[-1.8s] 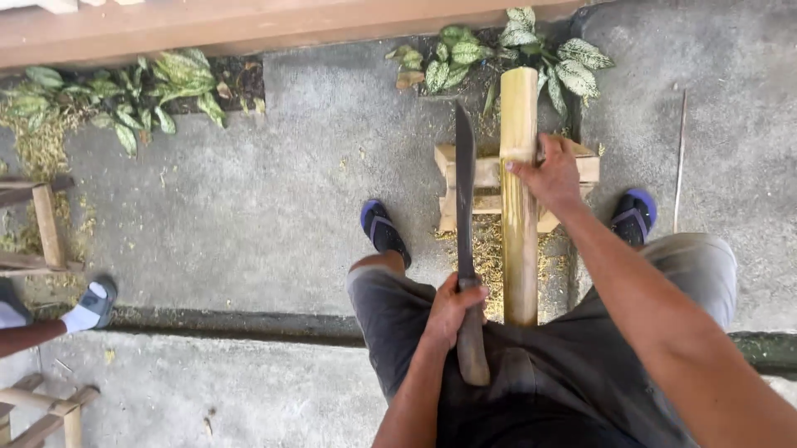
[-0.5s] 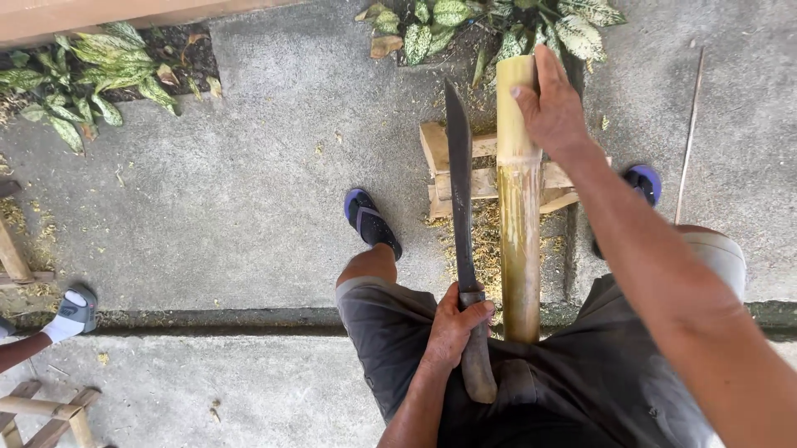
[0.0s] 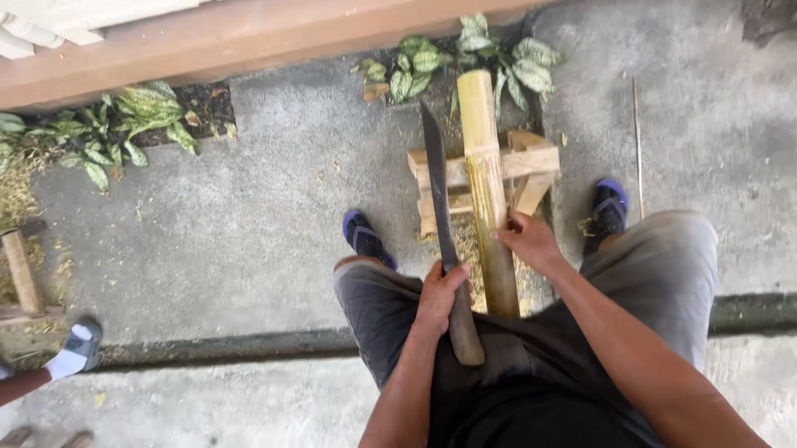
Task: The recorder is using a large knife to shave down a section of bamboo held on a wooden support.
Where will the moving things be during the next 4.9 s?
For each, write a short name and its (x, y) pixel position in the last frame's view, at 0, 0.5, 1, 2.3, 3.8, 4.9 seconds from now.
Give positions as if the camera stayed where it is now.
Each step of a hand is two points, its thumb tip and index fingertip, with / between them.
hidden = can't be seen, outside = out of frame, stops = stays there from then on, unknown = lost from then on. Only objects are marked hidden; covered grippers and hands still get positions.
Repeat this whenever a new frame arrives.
large machete with wooden handle: (446, 236) (436, 239) (441, 232) (444, 306) (463, 263) (439, 99)
thick bamboo section: (488, 193) (476, 216) (480, 219) (473, 227) stops
left hand: (468, 268)/(463, 268) (462, 288)/(456, 282) (466, 279)/(461, 276) (459, 335)/(458, 336) (467, 283)/(472, 289) (423, 110)/(405, 120)
right hand: (498, 234)/(505, 214) (490, 249)/(471, 242) (473, 252)/(486, 232) (651, 442)/(654, 438) (557, 263)/(552, 251) unknown

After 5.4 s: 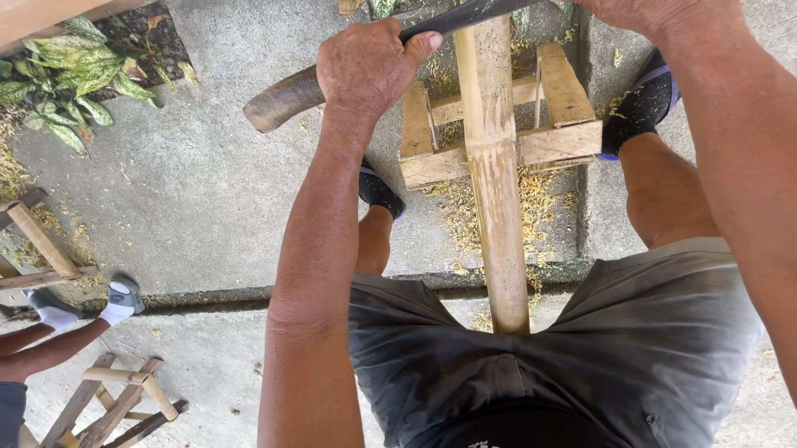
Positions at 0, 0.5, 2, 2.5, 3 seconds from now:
large machete with wooden handle: (458, 17) (482, 68) (484, 106) (462, 55) (488, 107)
left hand: (437, 35)/(394, 49) (452, 89)/(410, 109) (456, 129)/(419, 143) (443, 79)/(404, 103) (459, 130)/(423, 142)

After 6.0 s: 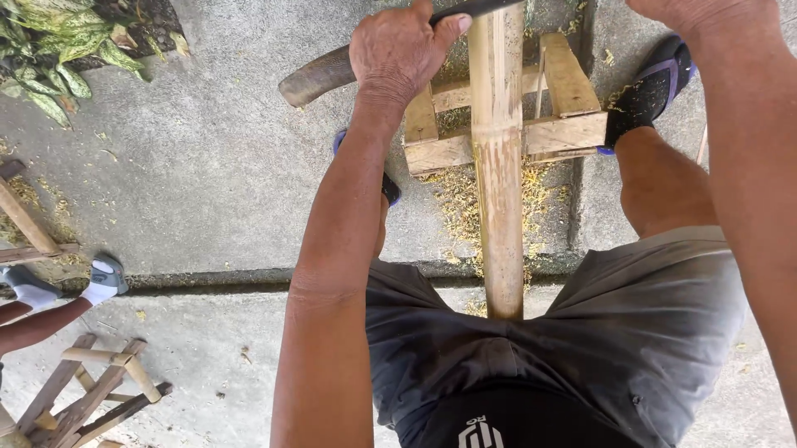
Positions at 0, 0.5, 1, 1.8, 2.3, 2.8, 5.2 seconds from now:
large machete with wooden handle: (478, 5) (480, 10) (501, 62) (491, 19) outside (498, 4) outside
left hand: (468, 22)/(423, 30) (476, 18)/(435, 28) (474, 82)/(433, 97) (464, 36)/(424, 61) outside (468, 29)/(429, 47) (381, 4)/outside

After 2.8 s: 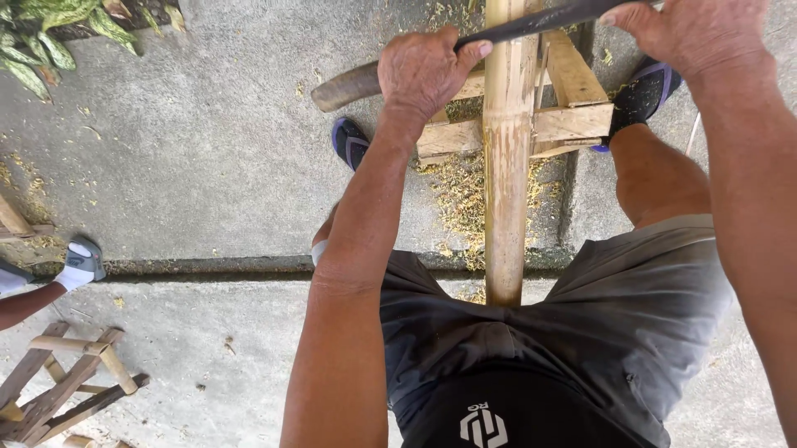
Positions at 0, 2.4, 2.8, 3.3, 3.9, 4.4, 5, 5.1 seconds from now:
large machete with wooden handle: (516, 27) outside outside outside outside outside outside outside
left hand: (488, 52)/(446, 64) (396, 17)/(395, 6) (433, 32)/(412, 20) (445, 8)/(412, 30) (440, 14)/(413, 36) (445, 15)/(411, 36) outside/(411, 16) (444, 16)/(410, 35)

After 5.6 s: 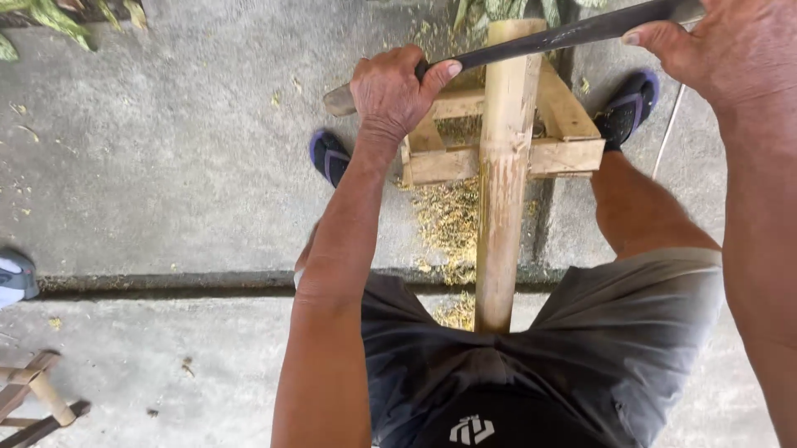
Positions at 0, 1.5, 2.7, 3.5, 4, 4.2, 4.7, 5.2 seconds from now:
large machete with wooden handle: (511, 49) (504, 110) (508, 69) (513, 130) (507, 132) (502, 128) (497, 96) (499, 138)
left hand: (455, 80)/(419, 89) (454, 117)/(413, 124) (464, 95)/(418, 104) (462, 153)/(419, 160) (456, 150)/(414, 158) (457, 150)/(412, 159) (446, 120)/(404, 128) (446, 152)/(407, 144)
right hand: (642, 56)/(688, 21) (618, 108)/(669, 103) unknown

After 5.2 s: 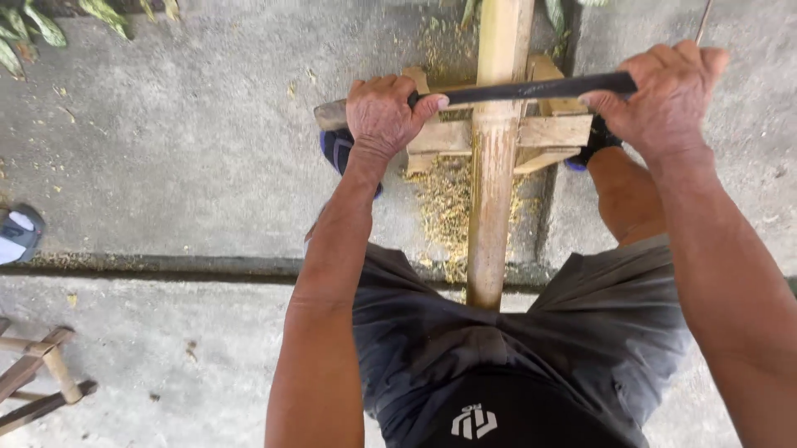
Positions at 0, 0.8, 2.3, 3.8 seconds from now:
large machete with wooden handle: (498, 92) (490, 89) (485, 195) (469, 206)
thick bamboo section: (493, 147) (493, 147) (493, 147) (521, 152)
left hand: (446, 99)/(408, 96) (438, 87)/(411, 82) (450, 236)/(424, 205) (482, 295)/(477, 276)
right hand: (603, 95)/(633, 91) (591, 110)/(629, 104) (570, 193)/(593, 176) (543, 225)/(526, 187)

